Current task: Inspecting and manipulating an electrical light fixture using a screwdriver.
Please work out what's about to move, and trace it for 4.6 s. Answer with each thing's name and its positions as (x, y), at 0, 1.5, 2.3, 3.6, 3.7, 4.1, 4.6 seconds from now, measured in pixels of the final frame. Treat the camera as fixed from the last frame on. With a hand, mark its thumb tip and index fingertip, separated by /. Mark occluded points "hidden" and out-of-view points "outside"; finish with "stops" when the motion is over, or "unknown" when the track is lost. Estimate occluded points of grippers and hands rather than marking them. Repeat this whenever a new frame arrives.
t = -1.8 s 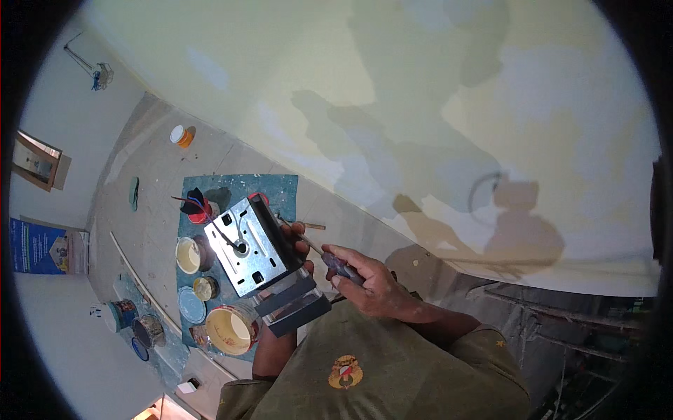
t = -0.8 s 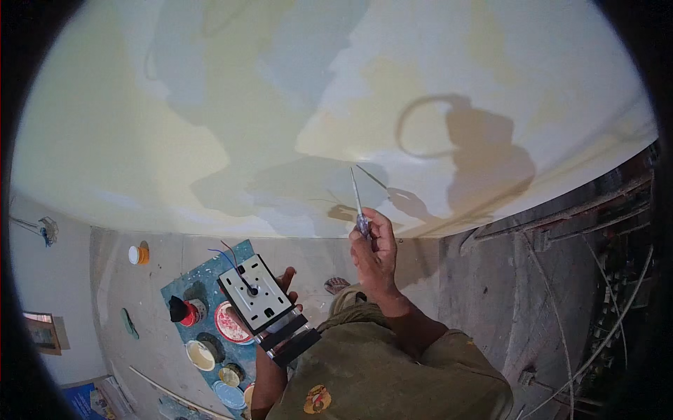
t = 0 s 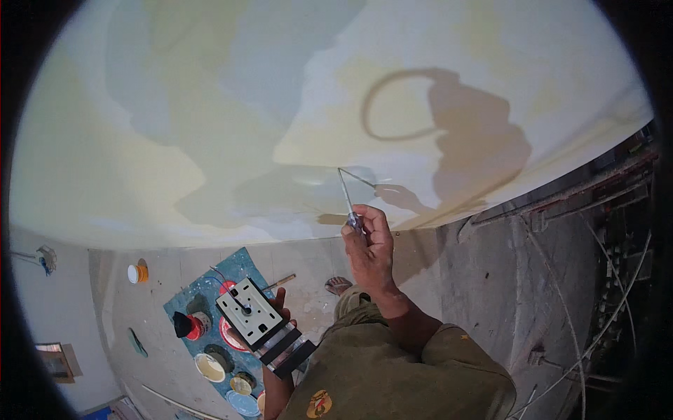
black light fixture with metal backplate: (264, 327) (269, 314) (272, 315) (267, 322) stops
clear-handled screwdriver: (351, 210) (350, 194) (307, 198) (364, 172) (365, 173) (362, 171) (316, 192)
left hand: (227, 329)/(263, 290) (233, 317)/(258, 279) (234, 326)/(259, 284) (238, 341)/(253, 295) (238, 339)/(257, 291) (237, 343)/(253, 296) (239, 348)/(252, 299)
right hand: (347, 229)/(353, 212) (345, 207)/(350, 189) (322, 226)/(307, 191) (367, 178)/(365, 168) (367, 179)/(365, 169) (365, 177)/(363, 168) (331, 207)/(315, 183)

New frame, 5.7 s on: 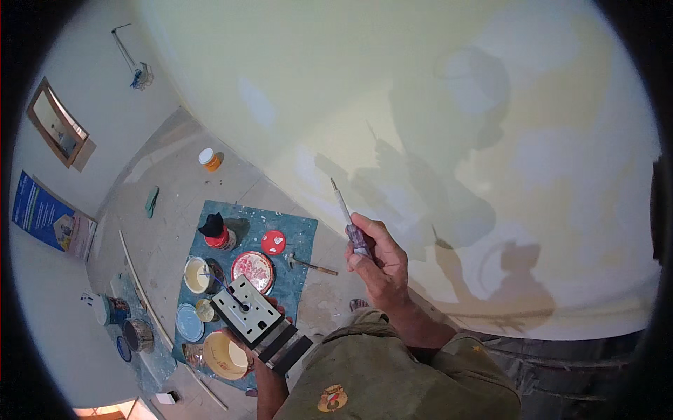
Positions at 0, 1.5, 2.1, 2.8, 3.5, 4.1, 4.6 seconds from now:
black light fixture with metal backplate: (260, 322) (216, 341) (203, 349) (201, 352) (202, 348) (270, 316) (290, 310)
clear-handled screwdriver: (350, 225) (253, 328) (240, 334) (235, 330) (233, 335) (288, 299) hidden
left hand: (221, 331)/(250, 293) (195, 371)/(194, 317) (191, 382)/(185, 330) (188, 380)/(184, 337) (189, 373)/(195, 334) (263, 329)/(269, 315) (281, 317)/(288, 307)
right hand: (356, 258)/(355, 219) (270, 332)/(256, 319) (250, 333)/(243, 322) (246, 338)/(237, 325) (228, 340)/(234, 328) (282, 307)/(284, 305) (295, 304)/(296, 303)

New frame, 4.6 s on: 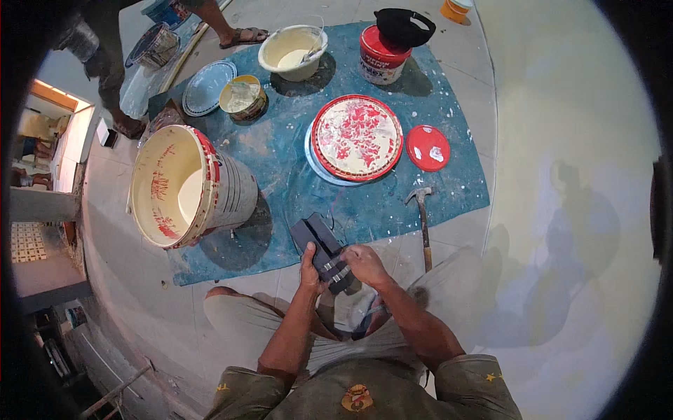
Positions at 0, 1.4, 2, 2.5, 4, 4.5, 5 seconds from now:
black light fixture with metal backplate: (323, 252) (292, 255) (304, 260) (286, 270) (234, 296) (228, 284) (262, 301)
clear-handled screwdriver: hidden (319, 261) (331, 271) (338, 282) (311, 331) (348, 278) (364, 279)
left hand: (302, 246)/(324, 244) (272, 253)/(298, 239) (278, 257)/(305, 241) (278, 303)/(276, 252) (213, 340)/(221, 269) (193, 301)/(215, 255) (225, 310)/(251, 276)
right hand: (338, 257)/(342, 258) (313, 266)/(322, 266) (323, 272)/(327, 271) (326, 281)/(320, 286) (276, 317)/(279, 316) (323, 242)/(323, 244) (347, 242)/(346, 250)

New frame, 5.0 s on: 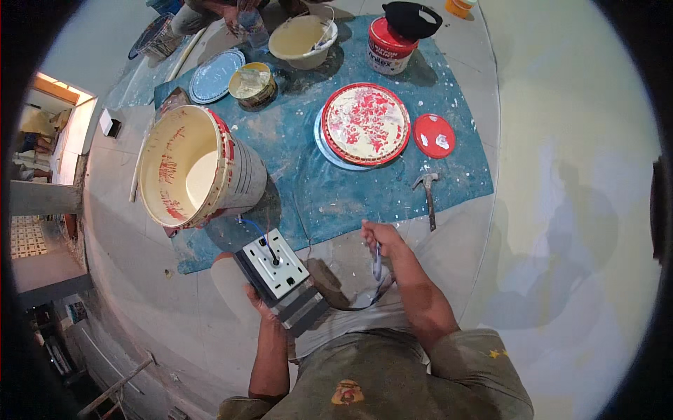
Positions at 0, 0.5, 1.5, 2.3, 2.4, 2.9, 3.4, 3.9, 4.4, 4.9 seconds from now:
black light fixture with metal backplate: (281, 280) (259, 261) (294, 293) (308, 288) (309, 287) (319, 290) (326, 285) (328, 287) (339, 287) (346, 287)
clear-handled screwdriver: (377, 261) (381, 284) (340, 303) (366, 280) (372, 268) (365, 270) (364, 260) (389, 264) (397, 248) (406, 250)
left hand: (243, 289)/(269, 255) (273, 317)/(241, 261) (313, 323)/(260, 276) (317, 312)/(272, 272) (318, 309)/(277, 273) (332, 317)/(293, 270) (339, 319)/(303, 265) (339, 318)/(305, 267) (345, 314)/(320, 267) (350, 315)/(329, 267)
right hand: (362, 225)/(361, 232) (380, 296)/(382, 281) (348, 299)/(355, 286) (373, 273)/(391, 262) (380, 261)/(400, 255) (371, 269)/(366, 243) (376, 262)/(374, 234) (396, 267)/(406, 250) (375, 265)/(380, 258) (384, 271)/(381, 263)

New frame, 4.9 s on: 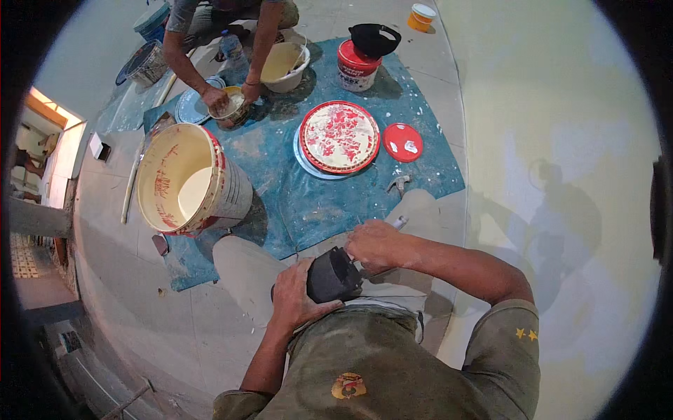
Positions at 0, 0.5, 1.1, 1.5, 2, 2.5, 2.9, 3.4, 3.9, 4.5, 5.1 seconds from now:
black light fixture with metal backplate: (330, 276) (330, 274) (319, 277) (286, 279) (278, 284) (281, 280) (286, 287) (300, 284) (311, 277) stops
clear-handled screwdriver: (381, 237) (369, 250) (375, 264) (352, 269) hidden hidden hidden (368, 259) (376, 260) stops
left hand: (337, 303)/(313, 258) (335, 302)/(310, 256) (326, 304)/(302, 257) (296, 302)/(279, 258) (293, 294)/(289, 264) (294, 283)/(287, 254) (300, 295)/(294, 264) (311, 294)/(313, 263) (324, 302)/(321, 259) (326, 304)/(322, 259) (320, 305)/(305, 259)
right hand: (363, 258)/(360, 252) (356, 257)/(354, 250) (373, 264)/(371, 266) (349, 273)/(354, 274) (346, 264)/(355, 264) (340, 250)/(340, 249) (339, 262)/(341, 255) (354, 271)/(351, 265) (354, 273)/(355, 269) (353, 277)/(353, 271) (350, 270)/(347, 264)

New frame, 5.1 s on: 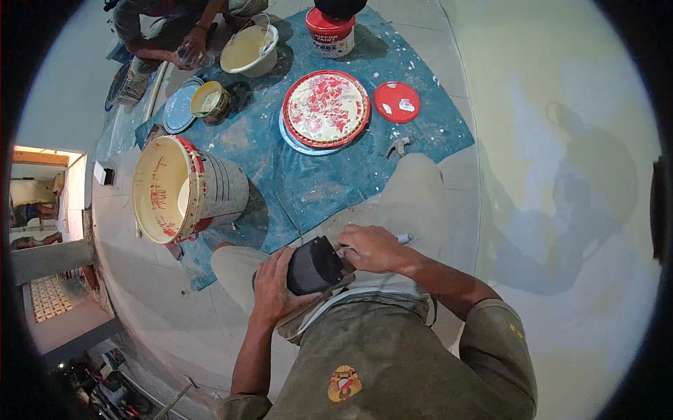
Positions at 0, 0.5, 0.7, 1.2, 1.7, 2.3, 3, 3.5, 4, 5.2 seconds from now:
black light fixture with metal backplate: (308, 269) (297, 281) (297, 280) (299, 281) (301, 274) (332, 268) (335, 268) (337, 263) (348, 290) (351, 290)
clear-handled screwdriver: (379, 243) hidden hidden hidden hidden hidden (383, 303) (398, 239) (409, 261) (404, 266)
left hand: (318, 296)/(294, 249) (262, 279)/(288, 260) (266, 282)/(293, 261) (275, 292)/(298, 267) (301, 286)/(270, 247) (336, 283)/(320, 279) (326, 264)/(316, 248) (345, 280)/(318, 243) (344, 314)/(339, 268) (344, 313)/(341, 266)
right hand: (347, 254)/(344, 247) (327, 251)/(323, 232) (318, 276)/(322, 231) (320, 299)/(326, 244) (307, 291)/(324, 231) (337, 284)/(364, 253) (387, 301)/(379, 297) (407, 249)/(401, 230) (420, 264)/(413, 256) (416, 265)/(413, 260)

